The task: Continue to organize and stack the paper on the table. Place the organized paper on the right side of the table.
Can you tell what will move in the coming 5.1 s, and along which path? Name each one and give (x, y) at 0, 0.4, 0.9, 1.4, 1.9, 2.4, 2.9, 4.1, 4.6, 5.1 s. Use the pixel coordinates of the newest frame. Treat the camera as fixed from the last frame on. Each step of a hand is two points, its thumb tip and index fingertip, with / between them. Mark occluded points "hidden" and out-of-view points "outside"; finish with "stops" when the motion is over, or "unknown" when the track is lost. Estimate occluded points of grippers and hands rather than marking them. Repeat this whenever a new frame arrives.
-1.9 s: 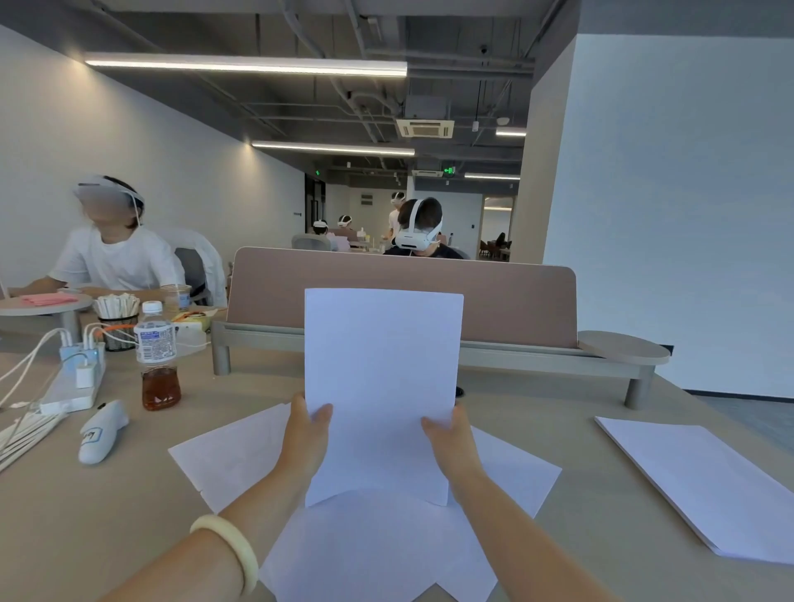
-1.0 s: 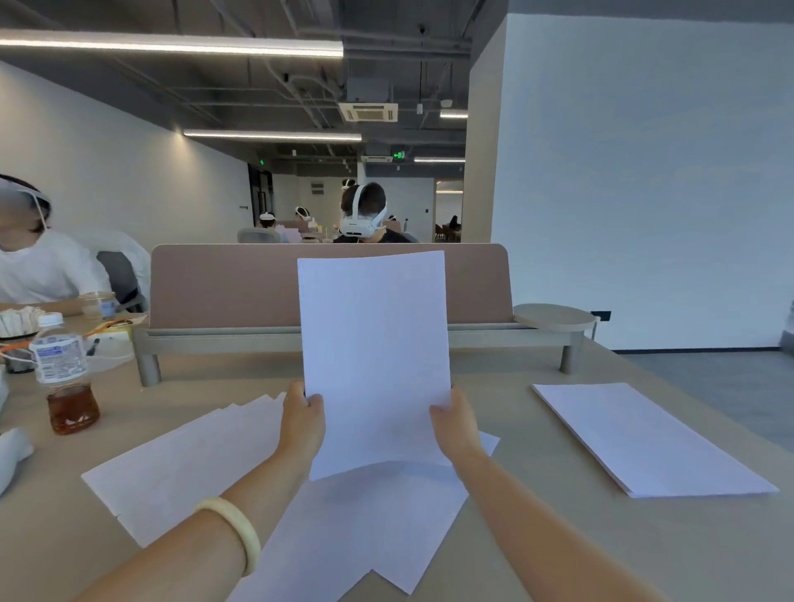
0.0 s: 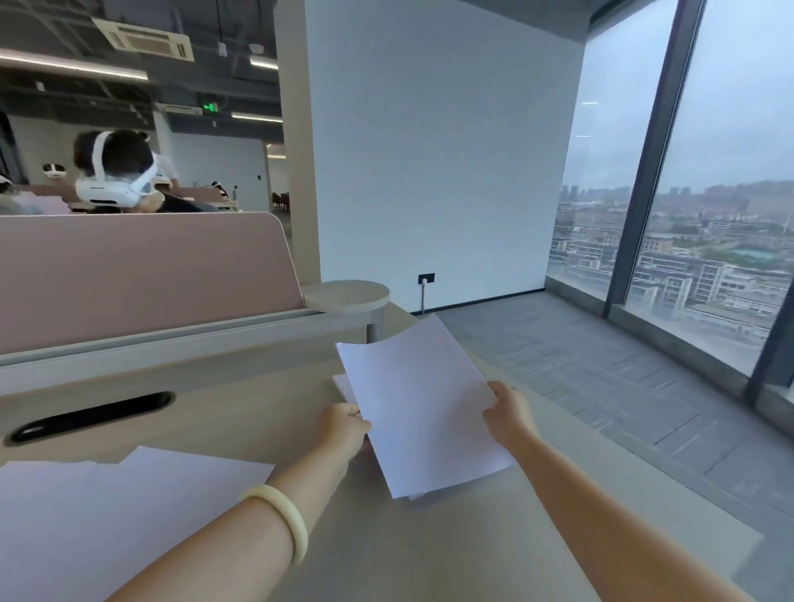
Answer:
stack of white paper: (424, 410) (422, 403) (421, 410) (419, 409) (237, 514) stops
stack of white paper: (68, 528) (68, 528) (68, 528) (68, 528) (68, 528) (68, 528) (68, 528) outside outside outside
left hand: (363, 429)/(375, 417) (371, 431)/(372, 414) (375, 433)/(370, 426) (374, 426)/(370, 424) (336, 391)/(313, 368) (111, 433)/(83, 400) outside outside outside outside
right hand: (497, 413)/(482, 387) (492, 407)/(480, 381) (489, 410)/(483, 388) (487, 405)/(488, 379) (434, 384)/(433, 358) (295, 411)/(296, 377) (56, 504)/(82, 451) outside/(19, 549) outside/(13, 581) outside

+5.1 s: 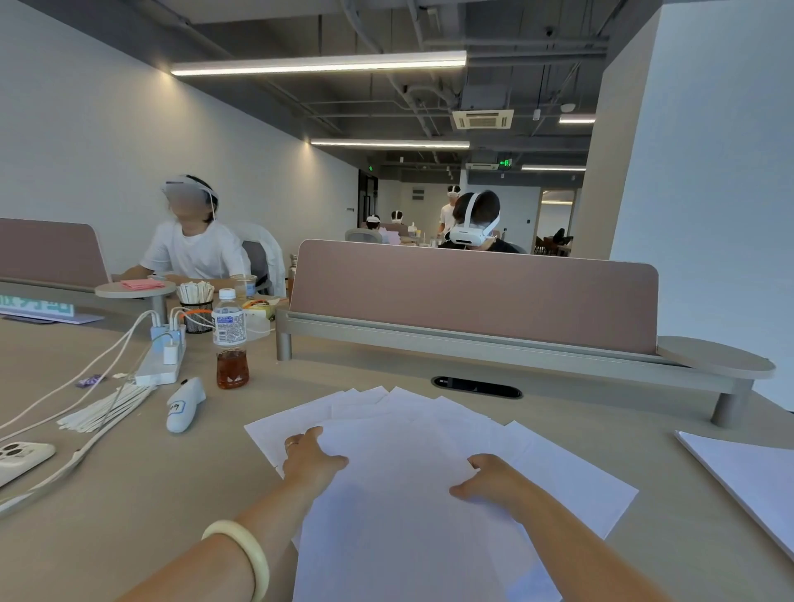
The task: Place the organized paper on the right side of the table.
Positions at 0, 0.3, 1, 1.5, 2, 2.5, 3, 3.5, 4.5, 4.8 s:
stack of white paper: (399, 494) (403, 494) (430, 490) (433, 494) (432, 490) (429, 480) (426, 423) (432, 397) (428, 373) (421, 394)
left hand: (344, 456)/(316, 427) (336, 456)/(310, 434) (341, 457)/(319, 438) (382, 465)/(346, 446) (389, 478)/(375, 478) (378, 476)/(379, 453) (381, 421)/(378, 399) (390, 410)/(393, 387) (382, 364)/(381, 355) (390, 386)/(372, 365)
right hand: (453, 486)/(467, 473) (472, 486)/(472, 487) (517, 486)/(506, 483) (501, 500)/(497, 500) (499, 504)/(490, 496) (488, 497)/(488, 486) (498, 443)/(524, 451) (507, 409)/(510, 391) (485, 371)/(490, 347) (475, 395)/(493, 363)

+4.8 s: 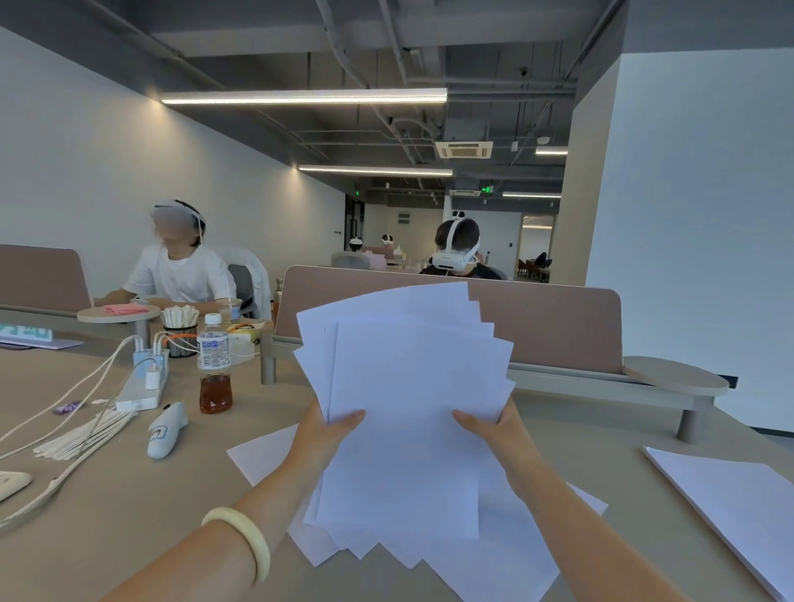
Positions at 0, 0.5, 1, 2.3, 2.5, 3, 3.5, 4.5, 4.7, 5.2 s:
stack of white paper: (404, 416) (407, 402) (412, 401) (405, 414) (405, 414) (402, 410) (403, 409) (441, 397) (491, 400) (677, 448)
left hand: (370, 407)/(354, 387) (367, 391)/(361, 372) (359, 382)/(353, 367) (352, 401)/(342, 393) (352, 402)/(343, 392) (350, 403)/(344, 392) (349, 423)/(345, 409) (380, 423)/(378, 409) (428, 424)/(425, 410) (576, 452)/(582, 447)
right hand: (450, 414)/(468, 384) (447, 386)/(460, 369) (458, 380)/(464, 367) (446, 415)/(450, 402) (445, 413)/(451, 403) (448, 412)/(447, 397) (451, 437)/(445, 419) (494, 451)/(485, 437) (547, 455)/(537, 443) (753, 511)/(743, 500)

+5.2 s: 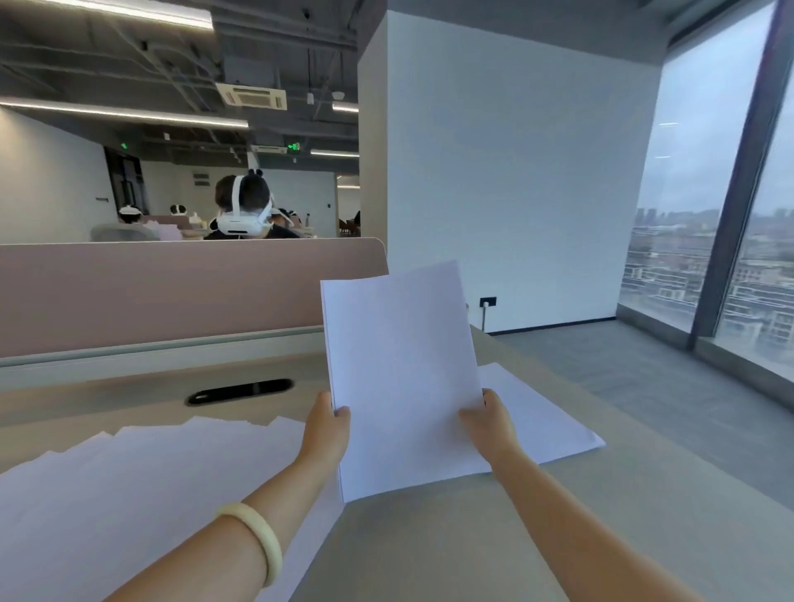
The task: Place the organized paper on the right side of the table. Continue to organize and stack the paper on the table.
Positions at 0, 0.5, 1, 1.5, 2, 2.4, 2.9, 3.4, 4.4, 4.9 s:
stack of white paper: (404, 381) (502, 396) (510, 410) (507, 419) (502, 421) (493, 411) stops
stack of white paper: (186, 484) (186, 484) (186, 484) (186, 484) (186, 484) (186, 484) (186, 484) (186, 484) (177, 513) (184, 518)
left hand: (339, 408)/(346, 401) (450, 411)/(455, 401) (469, 422)/(468, 410) (469, 423)/(462, 412) (470, 417)/(454, 420) (474, 414)/(443, 397) (461, 390)/(434, 364) (286, 409)/(255, 380) (64, 564)/outside (131, 545)/(85, 514)
right hand: (470, 411)/(465, 404) (572, 414)/(564, 396) (569, 411)/(558, 394) (563, 414)/(563, 395) (560, 417)/(555, 400) (555, 416)/(550, 395) (532, 387)/(532, 366) (409, 413)/(420, 386) (265, 483)/(308, 427) (263, 471)/(291, 423)

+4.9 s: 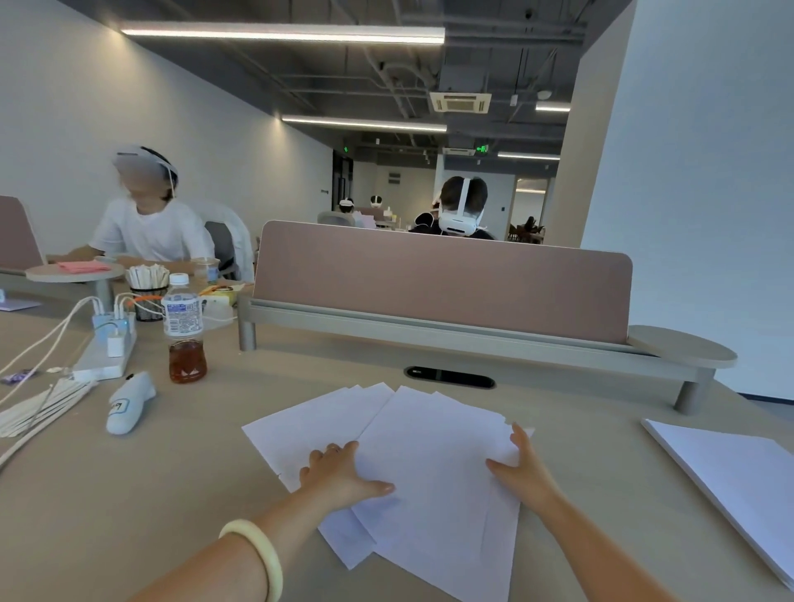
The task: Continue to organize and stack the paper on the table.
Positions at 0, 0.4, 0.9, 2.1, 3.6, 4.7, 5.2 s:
stack of white paper: (434, 478) (442, 481) (459, 475) (523, 424) (432, 385) (431, 382) (434, 379)
left hand: (394, 481)/(357, 441) (394, 447)/(355, 430) (401, 453)/(385, 464) (379, 446)/(357, 443) (396, 376)/(379, 352) (382, 396)/(379, 381) (379, 405)/(383, 391)
right hand: (488, 462)/(513, 425) (512, 456)/(515, 452) (509, 458)/(508, 467) (579, 439)/(573, 420) (492, 388)/(496, 365) (487, 424)/(484, 401) (493, 447)/(478, 430)

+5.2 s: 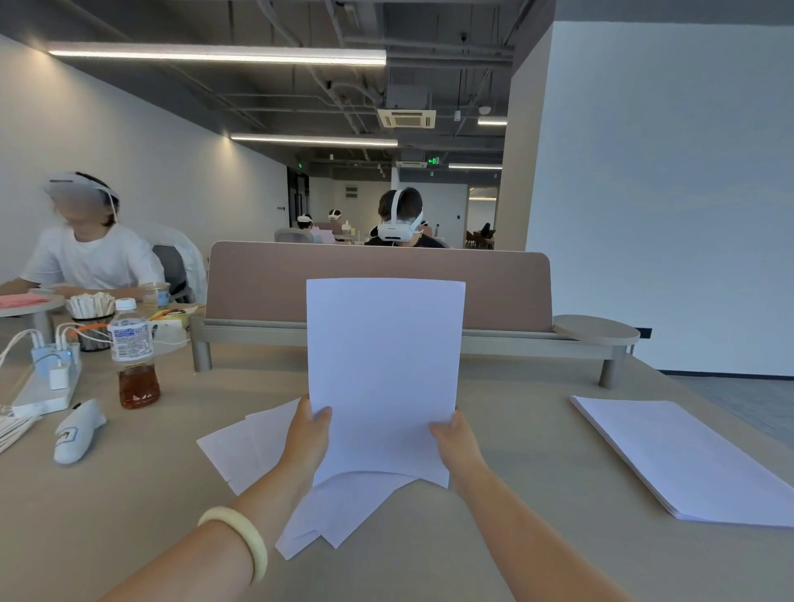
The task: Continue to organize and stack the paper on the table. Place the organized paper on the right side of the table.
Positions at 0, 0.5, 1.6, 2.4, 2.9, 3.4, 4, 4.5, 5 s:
stack of white paper: (385, 379) (462, 369) (704, 447) (685, 460) (685, 461) (659, 441) stops
loose white paper sheets: (304, 478) (304, 478) (304, 478) (304, 478) (304, 478) (304, 478) (304, 478) (327, 470) (337, 472)
left hand: (328, 404)/(331, 390) (405, 389)/(408, 387) (636, 442)/(633, 433) (636, 456)/(618, 447) (638, 445)/(610, 440) (628, 417)/(604, 392) (412, 395)/(395, 370) (266, 452)/(226, 438) (292, 450)/(248, 444)
right hand: (432, 430)/(421, 418) (521, 412)/(513, 409) (788, 474)/(763, 450) (768, 477)/(765, 448) (762, 477)/(760, 451) (720, 429)/(721, 405) (502, 406)/(501, 386) (385, 438)/(403, 415) (371, 450)/(392, 423)

